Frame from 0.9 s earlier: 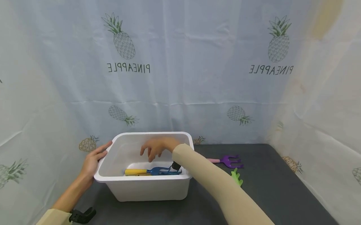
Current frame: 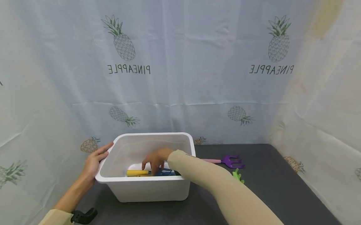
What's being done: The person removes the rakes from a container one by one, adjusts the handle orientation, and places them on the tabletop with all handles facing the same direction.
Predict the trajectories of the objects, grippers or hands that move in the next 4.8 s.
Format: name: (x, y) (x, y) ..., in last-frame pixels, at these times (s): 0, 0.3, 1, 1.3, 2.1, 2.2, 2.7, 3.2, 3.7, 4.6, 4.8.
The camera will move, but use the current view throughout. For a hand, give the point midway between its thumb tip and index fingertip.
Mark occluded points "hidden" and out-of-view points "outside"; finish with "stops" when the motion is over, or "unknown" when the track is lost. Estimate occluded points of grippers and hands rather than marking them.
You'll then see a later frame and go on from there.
large blue hand rake with yellow handle: (149, 173) (149, 172) (147, 166) (147, 164) (147, 160) (147, 160) (146, 155) (145, 153) (148, 148) (157, 137) (162, 135)
right hand: (145, 176) (144, 177) (139, 171) (138, 168) (133, 163) (134, 163) (132, 156) (131, 153) (133, 149) (141, 137) (146, 135)

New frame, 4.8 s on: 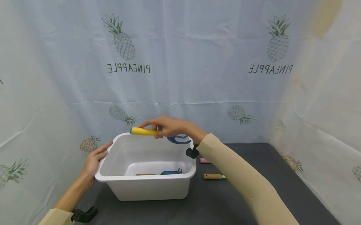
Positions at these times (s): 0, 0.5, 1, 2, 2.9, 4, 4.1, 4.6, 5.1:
large blue hand rake with yellow handle: (161, 134) (178, 131) (198, 133) (229, 153) (237, 188) (233, 200) stops
right hand: (146, 134) (162, 129) (181, 132) (215, 152) (222, 188) (217, 202) stops

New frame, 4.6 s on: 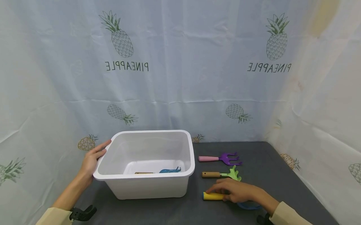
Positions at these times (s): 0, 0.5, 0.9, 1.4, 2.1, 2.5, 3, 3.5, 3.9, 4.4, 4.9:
large blue hand rake with yellow handle: (232, 198) (232, 198) (213, 197) stops
right hand: (216, 200) (216, 200) (216, 196) (212, 177) (190, 148) (169, 137) (143, 138) (133, 152) (131, 163) (134, 174) (136, 177)

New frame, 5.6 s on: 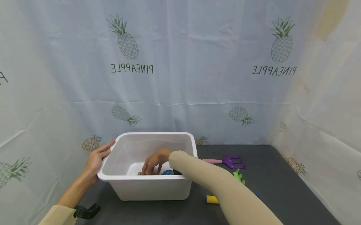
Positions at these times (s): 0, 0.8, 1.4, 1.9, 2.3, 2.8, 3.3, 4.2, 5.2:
blue hand fork with wooden handle: (160, 173) (157, 171) (156, 166) (155, 160) (155, 155) (153, 155) (154, 150) (162, 137) (198, 130)
right hand: (143, 179) (143, 173) (137, 165) (137, 160) (138, 155) (134, 155) (136, 147) (145, 134) (183, 126)

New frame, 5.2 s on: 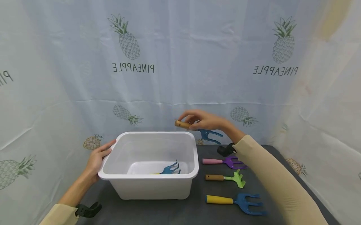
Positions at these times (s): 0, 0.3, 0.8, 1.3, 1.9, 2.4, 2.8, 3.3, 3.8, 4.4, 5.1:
blue hand fork with wooden handle: (199, 129) (210, 130) (228, 134) (247, 139) (267, 146) (268, 157) (271, 162) (272, 163) (264, 162) stops
right hand: (183, 126) (195, 126) (215, 133) (235, 139) (252, 148) (257, 158) (259, 164) (259, 165) (256, 157) (243, 144) (218, 138)

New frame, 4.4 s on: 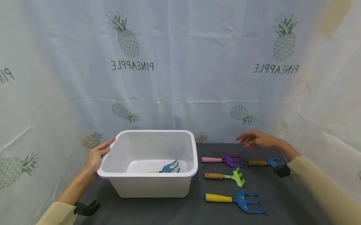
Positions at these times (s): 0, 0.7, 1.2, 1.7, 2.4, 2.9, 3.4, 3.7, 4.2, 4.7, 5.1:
right hand: (243, 143) (218, 137) (204, 132) (187, 130) (167, 130) (153, 136) (141, 148) (141, 157) (140, 166) (140, 171) (142, 176)

